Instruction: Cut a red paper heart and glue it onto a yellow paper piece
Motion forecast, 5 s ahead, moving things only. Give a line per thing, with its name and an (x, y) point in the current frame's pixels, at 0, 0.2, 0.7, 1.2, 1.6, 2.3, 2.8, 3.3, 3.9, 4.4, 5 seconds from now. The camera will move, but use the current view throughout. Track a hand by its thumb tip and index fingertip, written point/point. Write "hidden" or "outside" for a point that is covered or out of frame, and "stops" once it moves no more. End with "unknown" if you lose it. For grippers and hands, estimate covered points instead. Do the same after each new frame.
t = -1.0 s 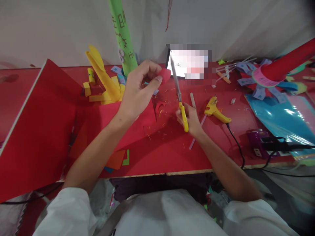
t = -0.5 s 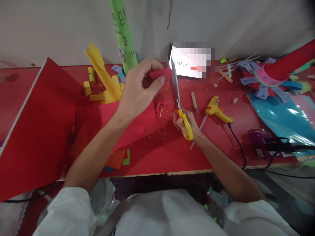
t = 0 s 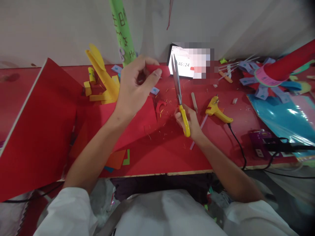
scissors with red and yellow handles: (181, 106) (182, 105) (164, 110) (173, 117) (173, 117) (173, 117) (173, 117) (173, 117) (173, 117) (173, 117) (166, 111)
red paper heart: (160, 70) (161, 70) (166, 79) (183, 104) (185, 107) (184, 104) (183, 103) (182, 104) (182, 106) (179, 103) (168, 82)
left hand: (167, 70)/(160, 74) (168, 68)/(161, 73) (175, 75)/(165, 75) (187, 98)/(178, 103) (187, 100)/(178, 110) (179, 105)/(181, 99) (177, 104)/(179, 98) (176, 105)/(178, 100) (186, 102)/(177, 104) (182, 102)/(176, 103) (176, 85)/(168, 89)
right hand: (174, 113)/(178, 116) (173, 110)/(180, 114) (169, 116)/(171, 109) (183, 106)/(178, 108) (192, 104)/(188, 112) (191, 100)/(191, 106) (187, 102)/(187, 109) (187, 101)/(189, 110) (186, 102)/(187, 110) (182, 107)/(181, 113) (171, 118)/(171, 111)

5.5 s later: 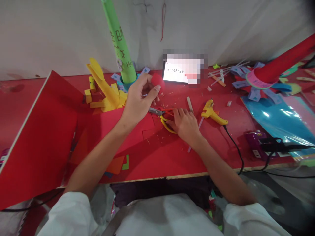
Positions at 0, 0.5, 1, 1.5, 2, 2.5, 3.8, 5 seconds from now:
scissors with red and yellow handles: (163, 115) (165, 114) (176, 111) (171, 119) stops
red paper heart: (157, 82) (148, 67) (145, 64) (157, 83) (159, 85) (157, 85) (155, 85) (155, 83)
left hand: (166, 85)/(156, 89) (156, 72)/(152, 81) (154, 69)/(149, 83) (165, 82)/(158, 90) (167, 85)/(159, 92) (166, 84)/(158, 92) (163, 87)/(149, 96) (165, 82)/(153, 90)
right hand: (168, 119)/(172, 114) (170, 115)/(173, 112) (168, 118)/(176, 122) (170, 127)/(163, 130) (169, 126)/(165, 127) (168, 125)/(170, 128) stops

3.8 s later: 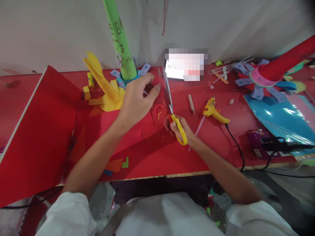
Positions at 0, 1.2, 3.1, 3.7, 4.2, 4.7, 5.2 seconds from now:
left hand: (164, 84)/(149, 94) (166, 79)/(154, 87) (169, 81)/(157, 94) (167, 79)/(155, 92) (162, 76)/(151, 85) (163, 77)/(151, 85) (163, 81)/(156, 88)

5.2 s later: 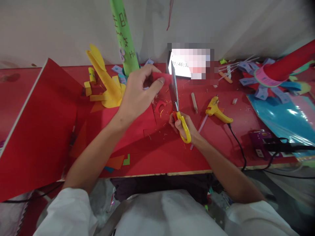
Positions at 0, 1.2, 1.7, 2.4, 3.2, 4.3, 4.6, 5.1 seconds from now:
scissors with red and yellow handles: (178, 113) (179, 112) (179, 112) (179, 112) (179, 112) (168, 109) (174, 118) (174, 118)
red paper heart: (162, 79) (170, 82) (168, 82) (166, 81) (163, 76) (165, 86) (178, 103) (182, 105)
left hand: (168, 77)/(161, 84) (178, 83)/(164, 94) (172, 83)/(161, 94) (169, 82)/(159, 93) (171, 74)/(158, 87) (169, 87)/(169, 90) (176, 101)/(180, 104) (173, 105)/(175, 107)
right hand: (176, 121)/(173, 123) (176, 121)/(171, 122) (177, 120)/(173, 123) (177, 121)/(174, 123) (176, 120)/(172, 123) (176, 109)/(174, 107) (180, 107)/(178, 108) (181, 106)/(184, 111)

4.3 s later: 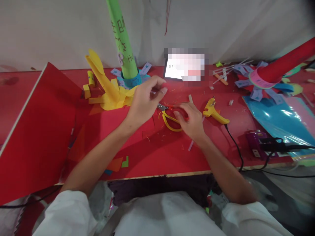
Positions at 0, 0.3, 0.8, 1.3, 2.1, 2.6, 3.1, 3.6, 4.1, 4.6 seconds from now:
scissors with red and yellow handles: (166, 111) (172, 120) (172, 120) (172, 120) (172, 120) (165, 109) (169, 105) (124, 138) stops
red paper heart: (162, 88) (176, 105) (179, 107) (178, 111) (171, 100) (151, 67) (140, 53) (144, 93) (160, 117) (191, 100)
left hand: (167, 89)/(166, 93) (174, 103)/(177, 105) (170, 107)/(172, 109) (176, 105)/(176, 110) (169, 99)/(171, 94) (160, 66)/(148, 60) (148, 60)/(141, 38) (145, 88)/(145, 86) (157, 119)/(160, 116) (156, 110)/(154, 105)
right hand: (173, 111)/(172, 109) (177, 109)/(175, 110) (178, 108)/(181, 113) (179, 109)/(182, 116) (173, 109)/(174, 110) (170, 117)/(172, 107) (177, 111)/(176, 104) (131, 138)/(130, 136) (160, 120)/(162, 121) (192, 99)/(194, 100)

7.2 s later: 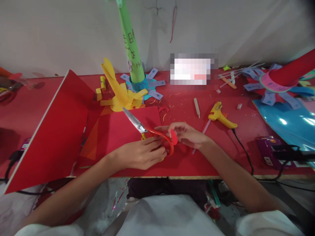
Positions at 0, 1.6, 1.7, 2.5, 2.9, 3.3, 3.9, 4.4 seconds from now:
scissors with red and yellow handles: (146, 132) (174, 120) (173, 120) (172, 121) (173, 121) (174, 123) stops
red paper heart: (174, 137) (180, 120) (179, 120) (178, 120) (179, 120) (175, 123) (185, 114) (206, 101)
red paper sheet: (125, 129) (82, 114) (83, 115) (91, 127) stops
curvy yellow paper strip: hidden (137, 110) (137, 110) (137, 110) (137, 110) (141, 110) (171, 117) (182, 114)
left hand: (158, 155)/(164, 154) (53, 107)/(50, 88) (55, 108)/(52, 88) (127, 117)/(123, 112) (131, 112)/(127, 110) (139, 117)/(134, 114) (164, 124)/(169, 118) (170, 124)/(168, 116)
right hand: (172, 135)/(172, 135) (177, 118)/(179, 122) (177, 118)/(178, 121) (177, 118)/(176, 121) (176, 118)/(177, 121) (178, 119)/(179, 123) (184, 117)/(183, 116) (200, 106)/(204, 105)

